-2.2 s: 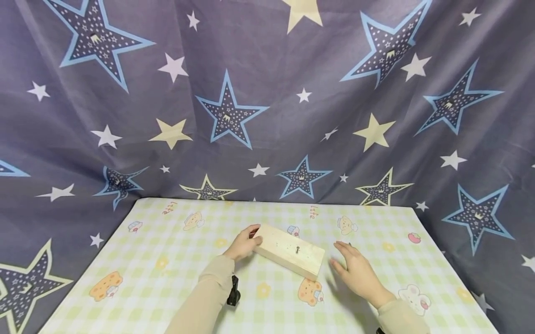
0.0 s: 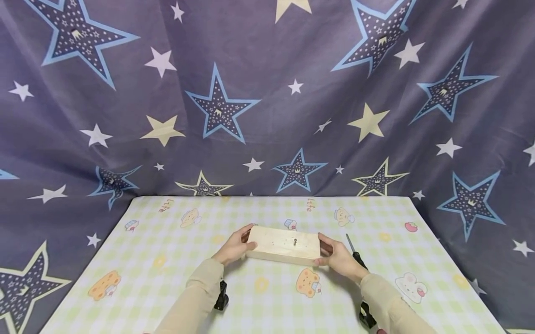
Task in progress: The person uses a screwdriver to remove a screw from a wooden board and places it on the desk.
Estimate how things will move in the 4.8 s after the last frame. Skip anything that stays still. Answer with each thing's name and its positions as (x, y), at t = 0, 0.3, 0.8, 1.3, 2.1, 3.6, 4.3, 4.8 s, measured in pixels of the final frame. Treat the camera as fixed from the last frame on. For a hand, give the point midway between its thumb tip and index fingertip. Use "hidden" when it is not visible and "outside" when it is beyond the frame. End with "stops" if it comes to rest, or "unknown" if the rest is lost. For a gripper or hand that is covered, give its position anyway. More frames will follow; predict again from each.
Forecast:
black-handled screwdriver: (357, 257) (357, 257) (357, 257) (357, 257) hidden (359, 259) (366, 250) (367, 238)
right hand: (308, 245) (307, 245) (308, 246) (307, 246) (328, 243) (354, 262) (361, 249) (362, 228)

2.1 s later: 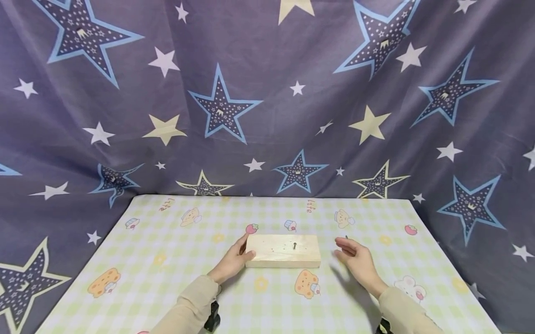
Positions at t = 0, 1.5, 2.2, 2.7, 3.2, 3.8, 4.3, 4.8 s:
black-handled screwdriver: hidden (357, 260) (365, 251) (366, 240) (362, 236) (348, 228) (323, 222) (311, 220)
right hand: (328, 244) (353, 263) (360, 250) (362, 230) (357, 222) (342, 212) (315, 207) (301, 207)

